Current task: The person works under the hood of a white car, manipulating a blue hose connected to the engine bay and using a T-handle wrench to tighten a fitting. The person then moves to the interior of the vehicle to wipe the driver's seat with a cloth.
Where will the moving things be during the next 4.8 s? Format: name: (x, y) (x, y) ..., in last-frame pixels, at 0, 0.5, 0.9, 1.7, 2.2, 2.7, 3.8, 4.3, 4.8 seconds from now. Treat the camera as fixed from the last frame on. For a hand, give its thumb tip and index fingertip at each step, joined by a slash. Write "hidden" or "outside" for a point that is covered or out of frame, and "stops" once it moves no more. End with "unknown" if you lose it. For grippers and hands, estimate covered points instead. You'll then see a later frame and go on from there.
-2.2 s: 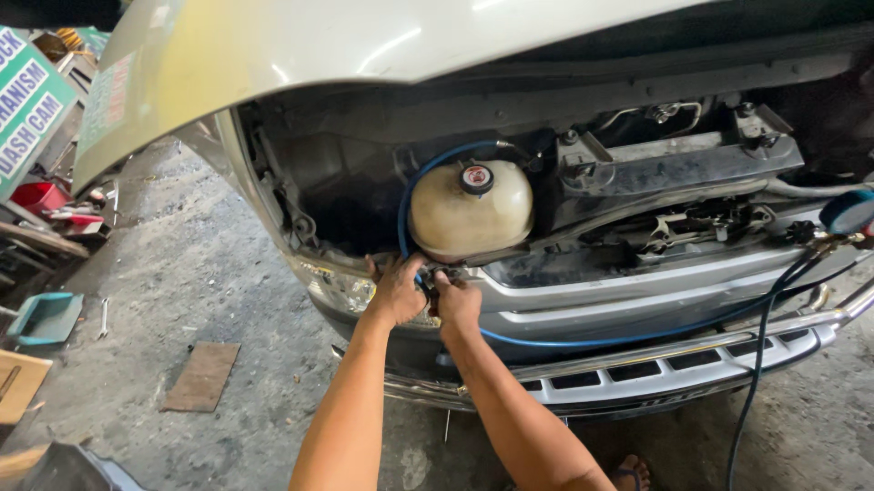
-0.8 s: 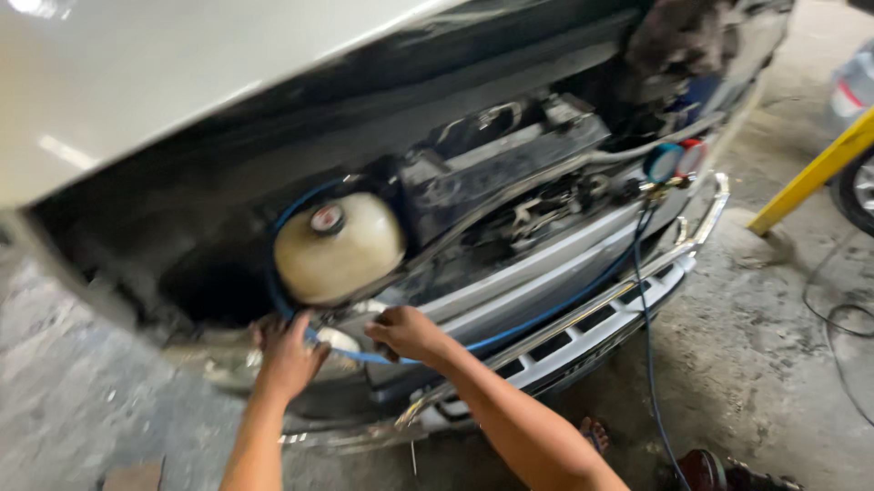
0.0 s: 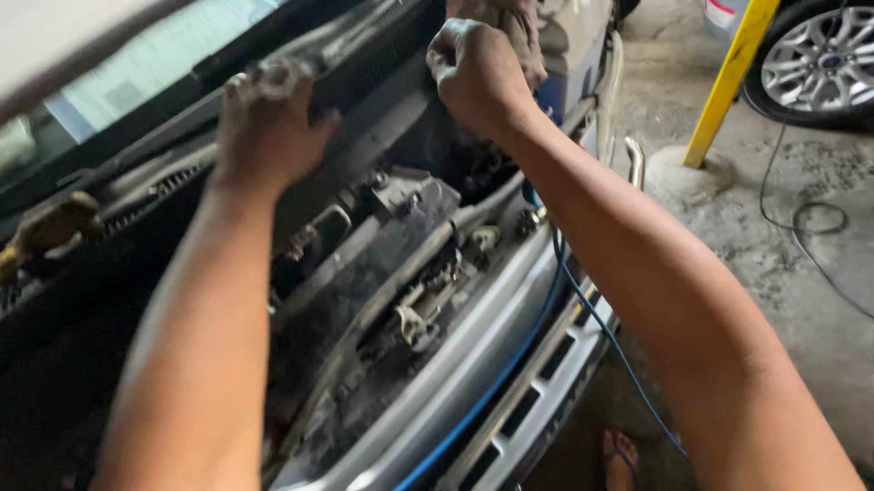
left hand: (338, 111)/(306, 61) (339, 144)/(292, 89) (345, 133)/(298, 68) (267, 180)/(234, 126) (228, 223)/(198, 178) (225, 227)/(186, 181) (243, 211)/(207, 151) (237, 204)/(201, 148) unknown
right hand: (429, 49)/(430, 50) (397, 26)/(401, 33) outside/(427, 2) (593, 228)/(588, 225) (578, 152)/(582, 150) (570, 144)/(574, 141) (570, 128)/(567, 149) (571, 132)/(564, 156) (555, 264)/(560, 274)

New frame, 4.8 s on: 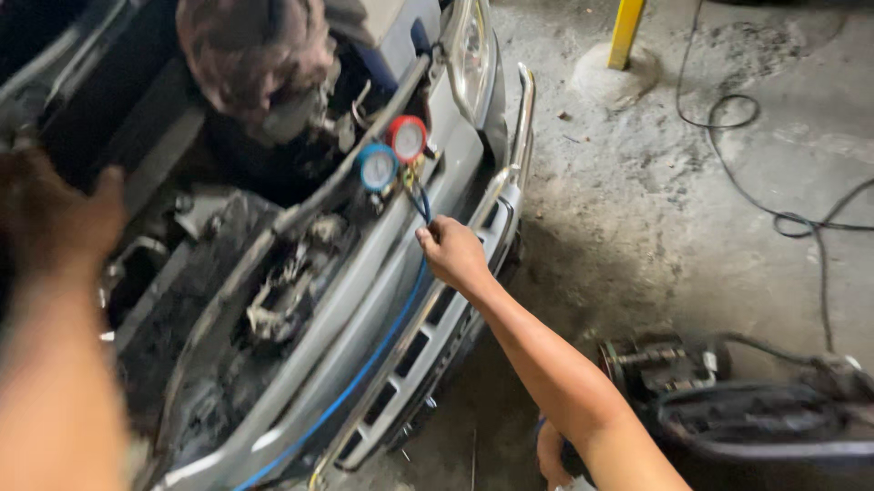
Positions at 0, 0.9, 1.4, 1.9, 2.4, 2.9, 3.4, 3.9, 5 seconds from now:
metal T-handle wrench: hidden (481, 473) (494, 464) outside (372, 473) (300, 424) outside outside outside
right hand: (420, 230)/(432, 235) outside/(517, 485) outside/(554, 486) outside/(505, 478) outside/(409, 476) (366, 484)/(351, 443) outside outside outside

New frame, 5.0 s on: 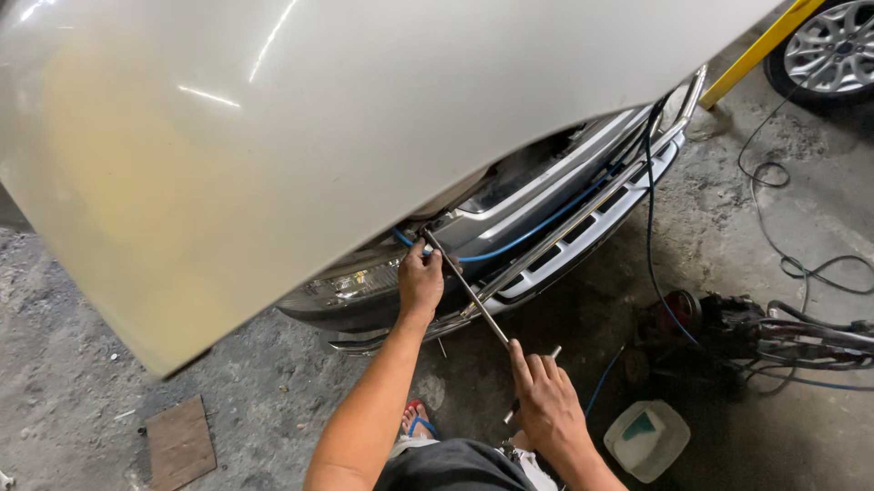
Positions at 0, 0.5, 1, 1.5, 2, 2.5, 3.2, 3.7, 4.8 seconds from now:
metal T-handle wrench: (482, 310) (487, 293) (479, 306) (471, 298) (471, 297) (468, 299) (469, 298) (470, 296) (470, 289)
left hand: (439, 250)/(441, 242) (489, 287)/(496, 286) (472, 286)/(478, 289) (478, 298)/(488, 297) (486, 303)/(492, 305) (480, 300)/(487, 301) (476, 300)/(482, 303) (482, 300)/(486, 305) (480, 288)/(486, 295)
right hand: (525, 388)/(516, 340) (545, 331)/(534, 323) (526, 352)/(519, 371) (518, 343)/(514, 360) (516, 335)/(514, 355) (519, 347)/(513, 365) (524, 360)/(532, 349) (517, 373)/(533, 351) (509, 360)/(533, 329)

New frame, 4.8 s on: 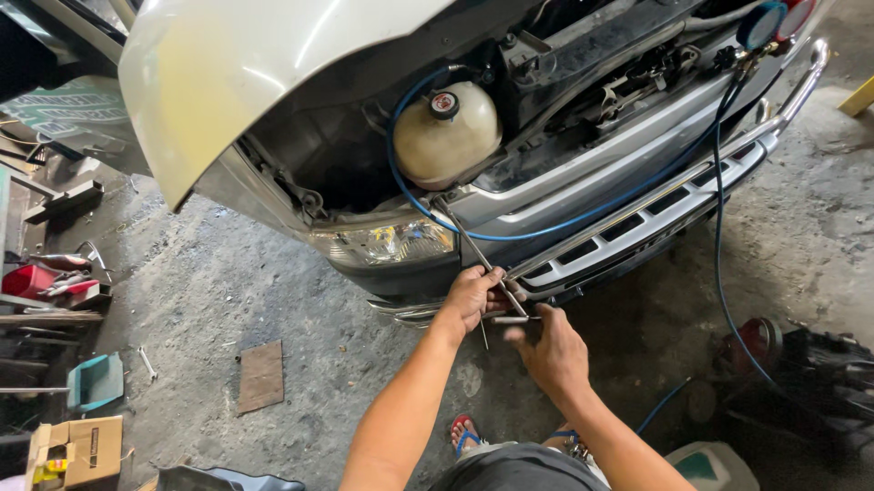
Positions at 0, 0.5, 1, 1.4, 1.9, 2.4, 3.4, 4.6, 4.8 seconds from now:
metal T-handle wrench: (486, 266) (480, 268) (481, 273) (488, 268) (487, 265) (489, 287) (755, 226) (788, 112) (789, 109)
left hand: (499, 268)/(504, 276) (491, 271)/(497, 280) (492, 274)/(496, 282) (498, 272)/(502, 279) (502, 270)/(505, 278) (464, 246)/(471, 251) (702, 164)/(701, 172) (749, 57)/(749, 57) (751, 58)/(750, 60)
right hand: (509, 335)/(541, 313) (503, 346)/(539, 311) (529, 316)/(520, 343) (528, 320)/(522, 332) (507, 326)/(520, 300) (503, 310)/(498, 330) (809, 280)/(796, 273) (827, 158)/(821, 155) (834, 158)/(831, 153)

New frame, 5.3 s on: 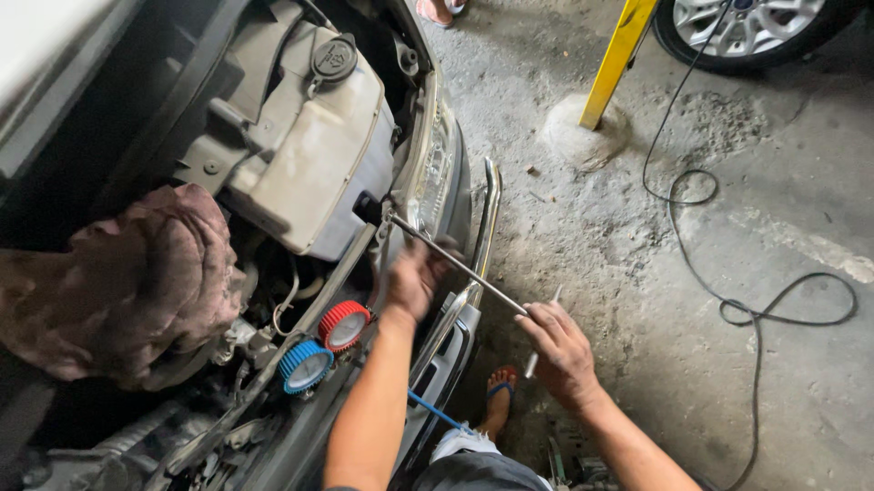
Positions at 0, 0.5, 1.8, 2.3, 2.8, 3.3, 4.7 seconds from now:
metal T-handle wrench: (474, 277) (478, 266) (474, 266) (473, 263) stops
left hand: (421, 240)/(438, 236) (522, 287)/(532, 280) (497, 271)/(510, 275) (490, 262)/(503, 268) (485, 258)/(497, 262) (487, 260)/(497, 267) (482, 252)/(493, 260)
right hand: (534, 324)/(526, 311) (565, 316)/(569, 296) (547, 287)/(537, 315) (551, 293)/(551, 305) (551, 281)/(539, 293) (553, 298)/(547, 311) (553, 293)/(551, 303)

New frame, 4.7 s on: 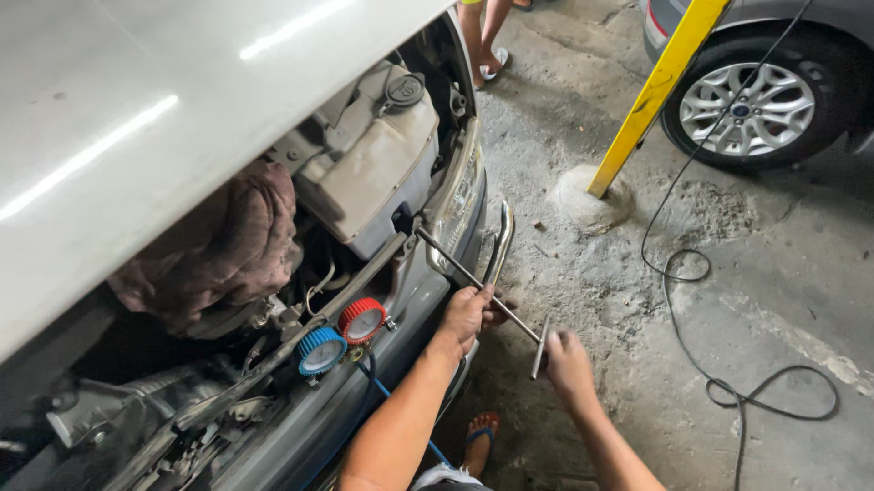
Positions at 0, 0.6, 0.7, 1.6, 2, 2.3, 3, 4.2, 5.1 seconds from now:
metal T-handle wrench: (483, 289) (490, 293) (489, 291) (511, 311) (485, 380) (445, 432) outside outside outside
left hand: (490, 284)/(498, 293) (490, 280)/(498, 289) (489, 281)/(497, 291) (370, 322)/(377, 316) (113, 427)/(69, 426) (154, 409)/(74, 403) (188, 405)/(140, 367) outside outside
right hand: (552, 332)/(548, 343) (548, 355)/(550, 332) (536, 353)/(529, 322) (554, 333)/(539, 342) (538, 405)/(525, 413) (500, 459)/(487, 461) outside outside outside

